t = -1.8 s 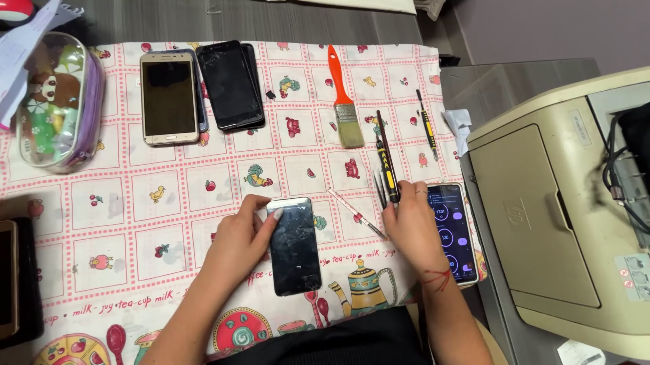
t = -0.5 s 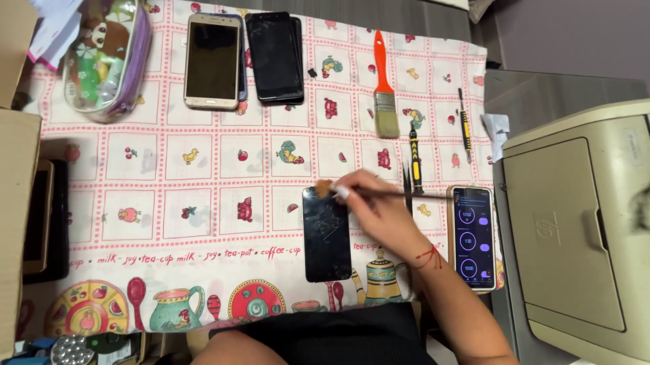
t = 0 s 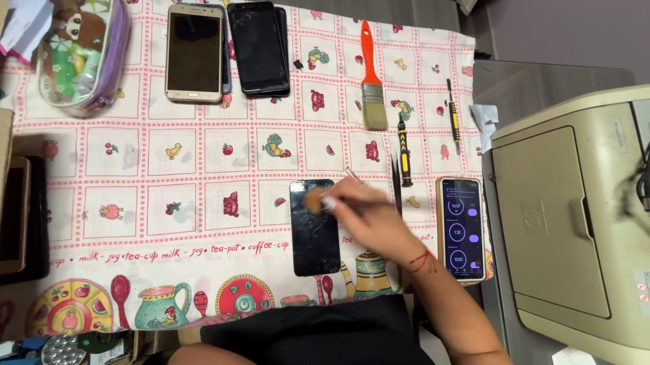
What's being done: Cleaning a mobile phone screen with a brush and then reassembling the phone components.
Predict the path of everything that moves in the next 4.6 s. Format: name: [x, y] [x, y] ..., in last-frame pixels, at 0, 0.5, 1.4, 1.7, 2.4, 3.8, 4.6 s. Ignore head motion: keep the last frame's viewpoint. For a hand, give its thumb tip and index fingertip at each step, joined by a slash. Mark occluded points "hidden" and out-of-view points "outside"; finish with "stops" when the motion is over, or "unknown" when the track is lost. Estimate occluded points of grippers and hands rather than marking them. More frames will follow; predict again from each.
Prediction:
fan brush with long dark red handle: [361, 204] [364, 203] [365, 209] [364, 263] [367, 275] [400, 235] [407, 247]
right hand: [329, 210]/[323, 212] [322, 212]/[317, 215] [319, 211]/[311, 211] [323, 261]/[320, 265] [324, 271]/[311, 267] [352, 233]/[341, 230] [354, 251]/[347, 254]

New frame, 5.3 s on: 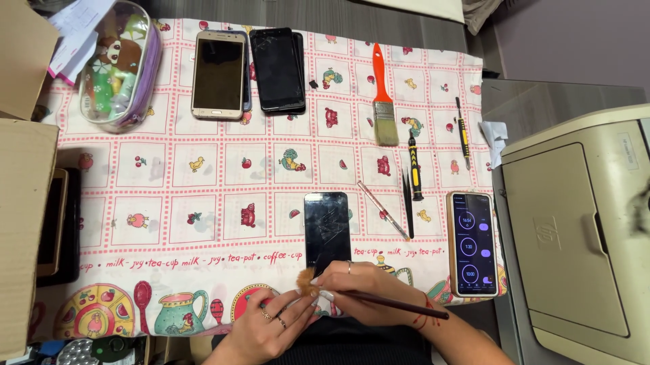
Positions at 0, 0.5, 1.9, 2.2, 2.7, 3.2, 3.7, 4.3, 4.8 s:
fan brush with long dark red handle: [374, 298] [387, 284] [415, 253] [405, 270] [388, 270] [380, 303] [380, 289] [380, 243] [380, 237]
left hand: [318, 311]/[312, 306] [318, 311]/[313, 303] [325, 314]/[325, 281] [325, 314]/[321, 283] [322, 317]/[309, 290] [322, 317]/[306, 296] stops
right hand: [334, 291]/[317, 290] [349, 280]/[338, 281] [365, 250]/[358, 247] [355, 264]/[345, 265] [344, 281]/[339, 284] [336, 295]/[321, 288] [334, 277]/[323, 266] [340, 254]/[334, 251] [337, 248]/[337, 251]

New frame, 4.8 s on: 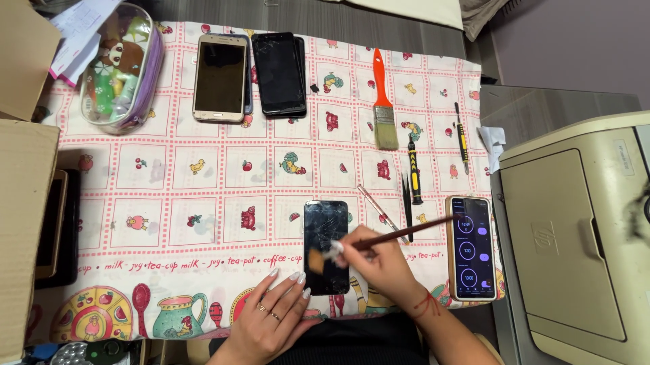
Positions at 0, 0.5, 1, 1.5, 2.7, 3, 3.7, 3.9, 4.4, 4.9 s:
fan brush with long dark red handle: [381, 238] [389, 249] [393, 247] [399, 248] [401, 216] [389, 218] [378, 207] [392, 211] [376, 260] [387, 235]
right hand: [339, 249]/[339, 253] [341, 251]/[338, 262] [342, 254]/[340, 267] [350, 249]/[346, 256] [357, 211]/[354, 217] [349, 231]/[350, 241] [330, 207]/[326, 210] [344, 203]/[340, 211] [328, 263]/[328, 275] [342, 224]/[335, 229]

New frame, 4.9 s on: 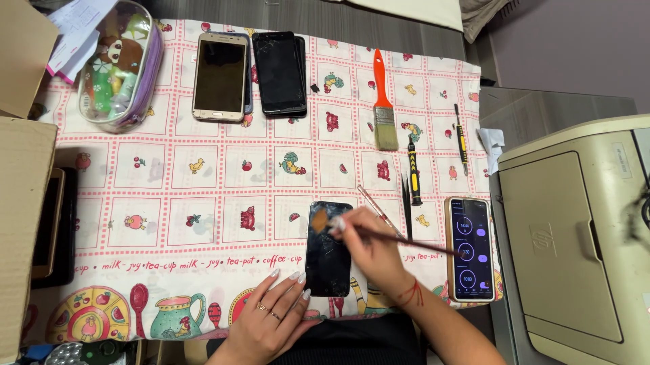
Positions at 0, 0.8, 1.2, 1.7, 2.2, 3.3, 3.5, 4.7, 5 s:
fan brush with long dark red handle: [386, 237] [409, 223] [381, 282] [386, 275] [387, 278] [420, 249] [417, 271] [398, 279] [388, 263]
right hand: [341, 225]/[334, 231] [362, 219]/[358, 228] [334, 266]/[335, 275] [342, 268]/[347, 280] [348, 267]/[350, 279] [367, 239]/[360, 246] [365, 255]/[359, 264] [352, 256]/[349, 255] [346, 248]/[340, 242]

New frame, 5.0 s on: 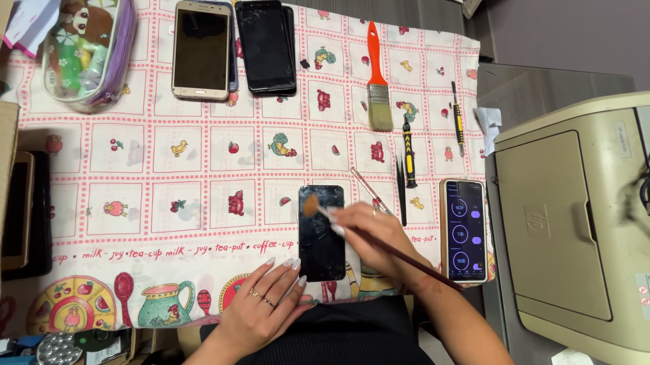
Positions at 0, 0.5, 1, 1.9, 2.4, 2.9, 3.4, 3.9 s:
fan brush with long dark red handle: [382, 246] [367, 235] [370, 237] [380, 245] [375, 259] [388, 246] [395, 274] [397, 255]
right hand: [338, 232]/[332, 226] [321, 230]/[316, 229] [321, 234]/[315, 233] [332, 239]/[327, 234] [327, 257]/[320, 249] [341, 246]/[344, 249] [347, 268]/[351, 271] [352, 254]/[349, 258]

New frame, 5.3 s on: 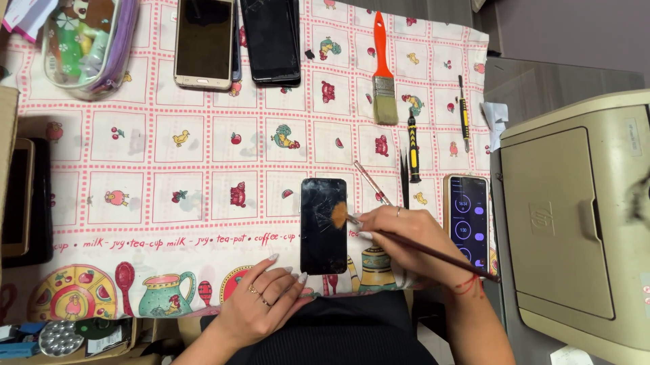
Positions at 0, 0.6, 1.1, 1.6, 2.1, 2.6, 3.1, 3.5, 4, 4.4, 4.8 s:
fan brush with long dark red handle: [414, 245] [406, 265] [370, 210] [390, 245] [411, 225] [411, 216] [392, 178] [369, 183] [383, 216] [389, 218] [362, 253]
right hand: [368, 240]/[363, 240] [362, 268]/[360, 272] [332, 200]/[324, 196] [345, 250]/[343, 248] [360, 228]/[350, 228] [359, 236]/[356, 239] [344, 181]/[343, 188] [324, 180]/[326, 186] [335, 212]/[334, 218] [342, 227]/[343, 235] [325, 251]/[328, 260]

